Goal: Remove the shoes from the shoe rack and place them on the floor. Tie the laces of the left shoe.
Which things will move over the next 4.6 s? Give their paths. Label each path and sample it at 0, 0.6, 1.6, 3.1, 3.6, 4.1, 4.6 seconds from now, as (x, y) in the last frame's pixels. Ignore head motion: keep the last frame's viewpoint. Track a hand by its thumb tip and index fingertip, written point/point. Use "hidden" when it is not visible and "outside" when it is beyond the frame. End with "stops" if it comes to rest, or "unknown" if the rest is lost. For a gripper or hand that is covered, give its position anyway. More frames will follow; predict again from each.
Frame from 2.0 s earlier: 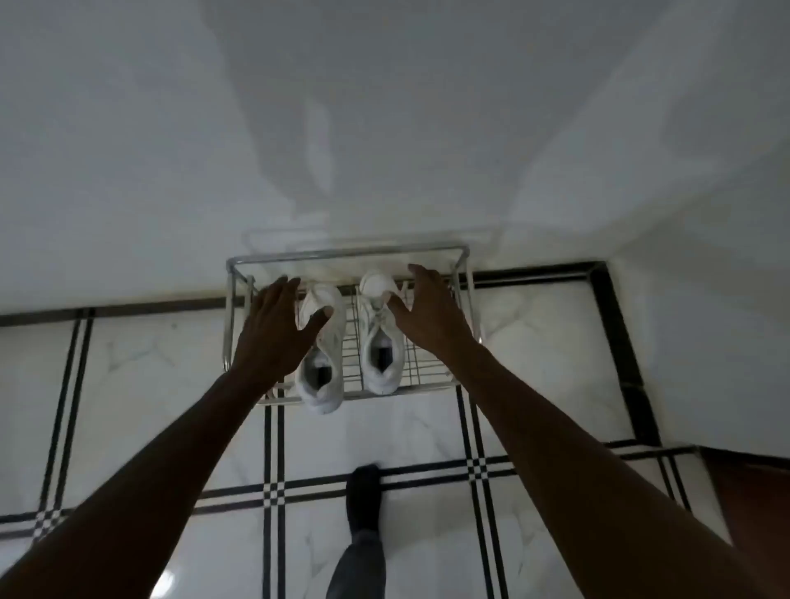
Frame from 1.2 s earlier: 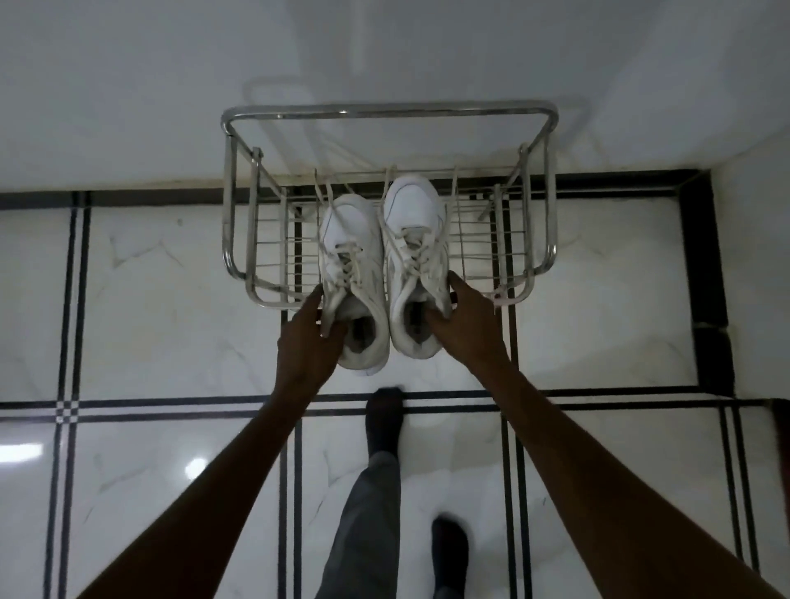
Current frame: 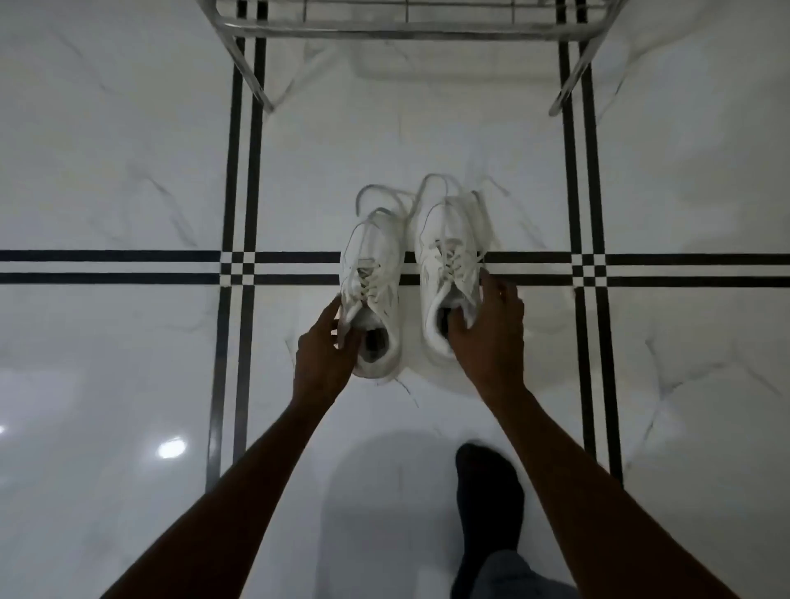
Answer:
white lace-up sneaker: (373, 294) (366, 313) (339, 357) (340, 351) (340, 358) (349, 338) (353, 330)
white lace-up sneaker: (448, 279) (439, 309) stops
left hand: (359, 327)/(340, 294) (357, 296)/(350, 293) (279, 248)/(305, 261) (272, 275)/(275, 277) (314, 271)/(335, 282) (272, 297)/(259, 302) (321, 313)/(329, 308)
right hand: (455, 308)/(479, 276) (374, 293)/(378, 291) (327, 279)/(316, 278) (343, 268)/(347, 269) (326, 282)/(334, 277) (399, 279)/(416, 258) (380, 294)/(377, 300)

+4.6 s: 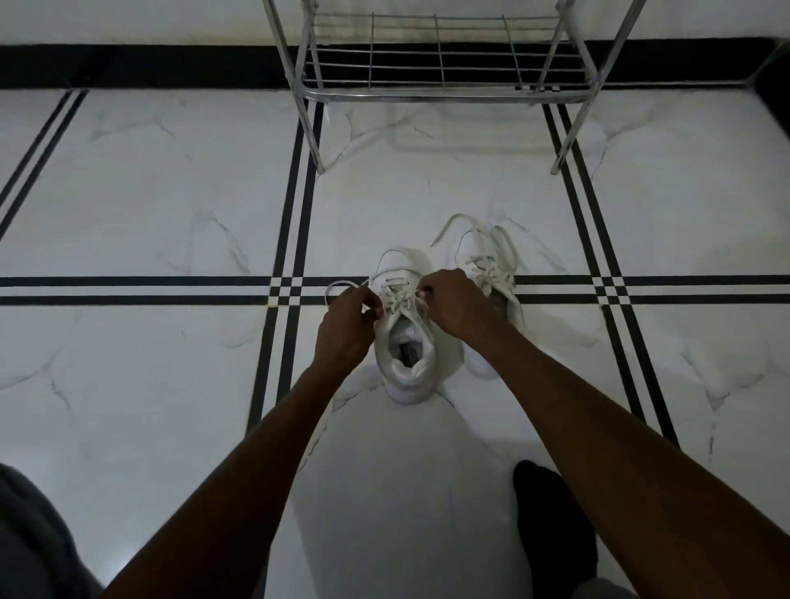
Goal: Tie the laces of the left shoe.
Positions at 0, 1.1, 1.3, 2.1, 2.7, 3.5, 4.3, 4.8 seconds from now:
left hand: (371, 315)/(379, 308) (339, 338)/(359, 312) (348, 332)/(361, 318) (359, 307)/(358, 316) (375, 270)/(387, 271) (385, 287)/(367, 264) (385, 282)/(391, 277) (341, 309)/(344, 309)
right hand: (427, 296)/(423, 304) (430, 312)/(424, 310) (428, 314)/(423, 317) (420, 311)/(430, 323) (409, 278)/(397, 257) (394, 273)/(391, 270) (397, 281)/(409, 280) (457, 300)/(454, 298)

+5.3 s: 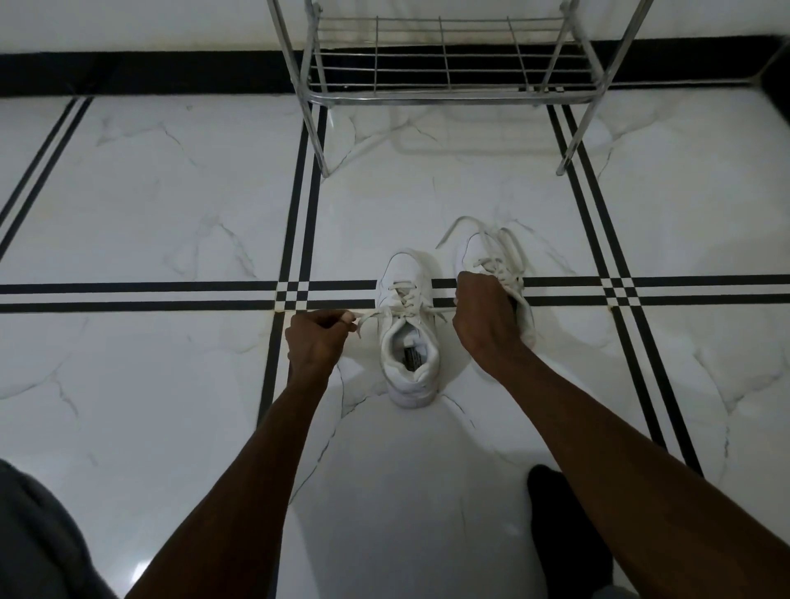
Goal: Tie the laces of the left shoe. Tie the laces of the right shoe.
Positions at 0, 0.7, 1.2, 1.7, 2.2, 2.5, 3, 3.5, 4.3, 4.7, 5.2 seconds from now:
white lace-up sneaker: (407, 329) (409, 330) (392, 328) (361, 320) (356, 312) stops
white lace-up sneaker: (499, 287) (499, 287) (499, 287) (499, 287) (507, 298) (460, 320) (454, 324) (454, 331) (459, 337) (460, 336) (451, 333)
left hand: (346, 319)/(350, 317) (349, 335)/(373, 327) (359, 311)/(363, 317) (357, 275)/(363, 274) (485, 320)/(473, 287) (445, 334)/(434, 298) (423, 301)/(417, 304) (426, 295)/(429, 305) (428, 264)/(436, 280) (430, 281)/(425, 266) (344, 247)/(330, 277)
right hand: (469, 301)/(465, 301) (435, 309)/(430, 297) (409, 313)/(417, 311) (440, 274)/(442, 271) (507, 314)/(507, 301) (451, 335)/(460, 304) (453, 298)/(455, 296) (451, 291)/(453, 292) (448, 290)/(448, 284) (451, 275)/(456, 267) (477, 285)/(484, 293)

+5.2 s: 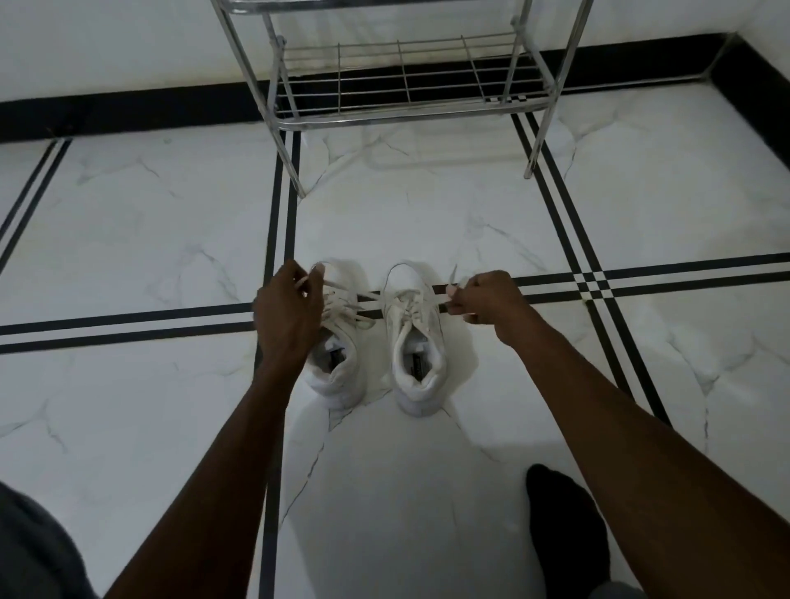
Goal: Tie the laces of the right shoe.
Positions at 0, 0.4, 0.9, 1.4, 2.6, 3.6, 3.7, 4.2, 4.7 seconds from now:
left hand: (316, 264)/(305, 294) (380, 314)/(385, 292) (367, 333)/(384, 330) (380, 330)/(385, 336) (389, 325)/(393, 328) (393, 254)/(406, 277) (397, 266)/(411, 273) (402, 286)/(417, 271) (408, 287)/(393, 263)
right hand: (450, 290)/(458, 297) (439, 313)/(455, 279) (469, 339)/(455, 334) (439, 323)/(438, 326) (461, 321)/(455, 329) (450, 260)/(439, 267) (446, 267)/(430, 264) (418, 283)/(427, 272) (415, 275)/(419, 284)

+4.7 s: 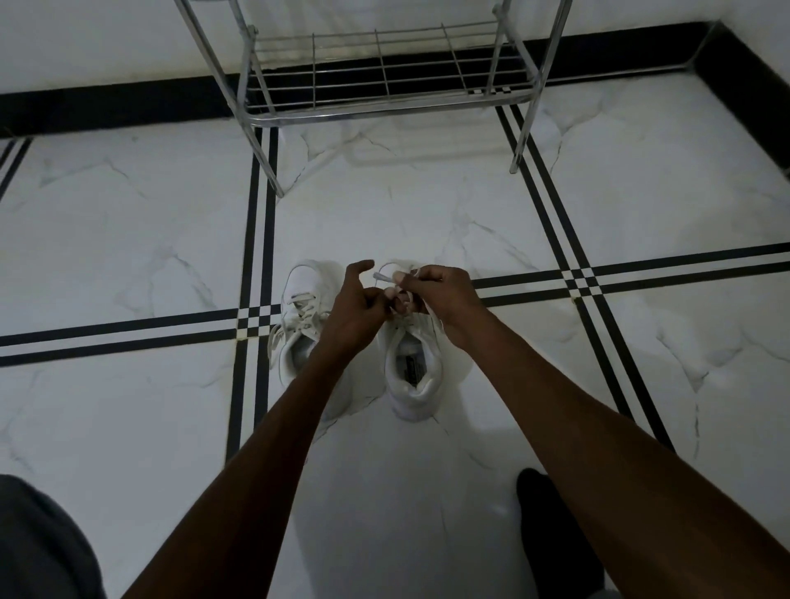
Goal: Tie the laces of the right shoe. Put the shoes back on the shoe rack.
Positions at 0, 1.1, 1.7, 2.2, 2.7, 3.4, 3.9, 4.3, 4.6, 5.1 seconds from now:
white lace-up sneaker: (304, 332) (304, 332) (304, 332) (304, 332) (304, 332) (311, 341) (350, 288) outside outside outside
white lace-up sneaker: (411, 343) (407, 341) (407, 341) (406, 342) (407, 341) (399, 334) (407, 282) (450, 63) outside outside
left hand: (391, 291)/(375, 265) (367, 307)/(373, 304) (353, 335)/(360, 330) (355, 347)/(370, 345) (357, 343)/(371, 341) (317, 361)/(296, 334) (343, 311)/(329, 293) (330, 101)/(301, 70) outside outside
right hand: (398, 278)/(402, 287) (436, 300)/(446, 300) (451, 315)/(464, 308) (437, 325)/(433, 321) (441, 326)/(435, 321) (404, 328)/(416, 331) (421, 280)/(429, 274) (489, 84)/(487, 64) outside outside

